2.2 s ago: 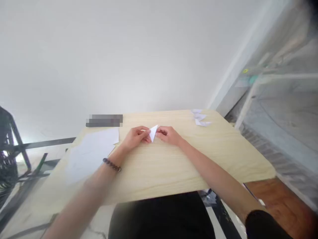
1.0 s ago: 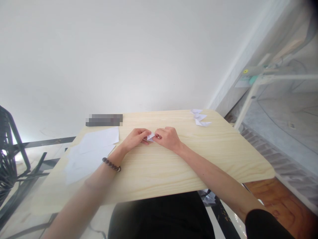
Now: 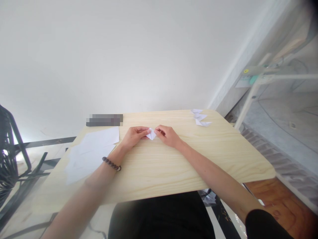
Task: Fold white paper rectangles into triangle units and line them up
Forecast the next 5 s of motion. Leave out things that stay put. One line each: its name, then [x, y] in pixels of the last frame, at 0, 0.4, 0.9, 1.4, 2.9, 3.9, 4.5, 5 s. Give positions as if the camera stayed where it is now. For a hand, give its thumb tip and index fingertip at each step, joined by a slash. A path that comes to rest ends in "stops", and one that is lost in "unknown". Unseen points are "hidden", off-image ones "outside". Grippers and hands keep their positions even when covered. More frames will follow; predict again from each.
left hand: [150, 132]/[152, 131] [150, 130]/[151, 131] [148, 128]/[150, 130] [149, 129]/[150, 130] [150, 132]/[150, 131] [151, 132]/[151, 137] stops
right hand: [157, 133]/[156, 135] [156, 132]/[155, 134] [154, 136]/[155, 138] [153, 138]/[157, 143] [154, 136]/[159, 142] [153, 139]/[158, 143] stops

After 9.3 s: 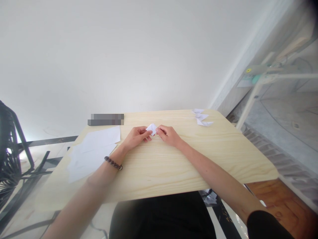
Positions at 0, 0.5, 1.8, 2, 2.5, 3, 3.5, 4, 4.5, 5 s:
folded white paper: [152, 129] [151, 129] [150, 135] [150, 135] [152, 136] [153, 136] [153, 135] [153, 133] [152, 130] [154, 129]
left hand: [152, 132]/[153, 134] [153, 134]/[152, 134] [151, 130]/[150, 131] [151, 130]/[151, 132] [152, 131]/[153, 132] [153, 132]/[154, 133] [152, 131]/[153, 131] [150, 128]/[151, 128] [147, 126]/[147, 125] [152, 134]/[152, 129]
right hand: [158, 130]/[158, 136] [157, 132]/[157, 137] [156, 135]/[157, 139] [156, 135]/[157, 139] [157, 132]/[156, 134] [157, 133]/[156, 133] [158, 131]/[156, 132] [158, 130]/[157, 131] [160, 127]/[158, 127] [162, 126]/[160, 126]

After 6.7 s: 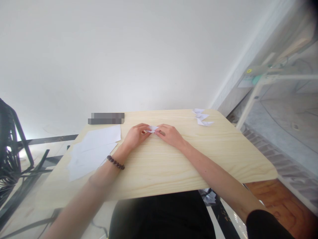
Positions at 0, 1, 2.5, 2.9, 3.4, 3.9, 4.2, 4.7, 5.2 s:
left hand: [151, 133]/[152, 132] [152, 133]/[152, 131] [152, 130]/[149, 129] [152, 130]/[148, 129] [152, 131]/[149, 125] [152, 135]/[151, 129] [152, 133]/[152, 129] [151, 130]/[151, 130] [149, 130]/[150, 124]
right hand: [157, 133]/[155, 132] [157, 134]/[155, 132] [157, 131]/[155, 129] [157, 131]/[156, 130] [158, 131]/[158, 129] [158, 133]/[156, 133] [157, 132]/[158, 130] [157, 130]/[158, 126] [161, 126]/[160, 124]

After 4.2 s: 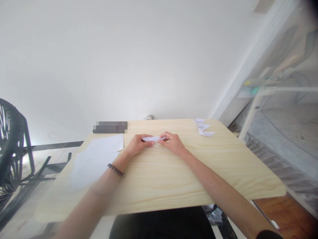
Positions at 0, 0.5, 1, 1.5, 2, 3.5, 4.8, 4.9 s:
right hand: [159, 141]/[160, 140] [159, 139]/[160, 135] [163, 136]/[162, 133] [163, 136]/[161, 134] [163, 136]/[161, 135] [160, 140]/[157, 139] [158, 141]/[156, 143] [158, 141]/[156, 143]

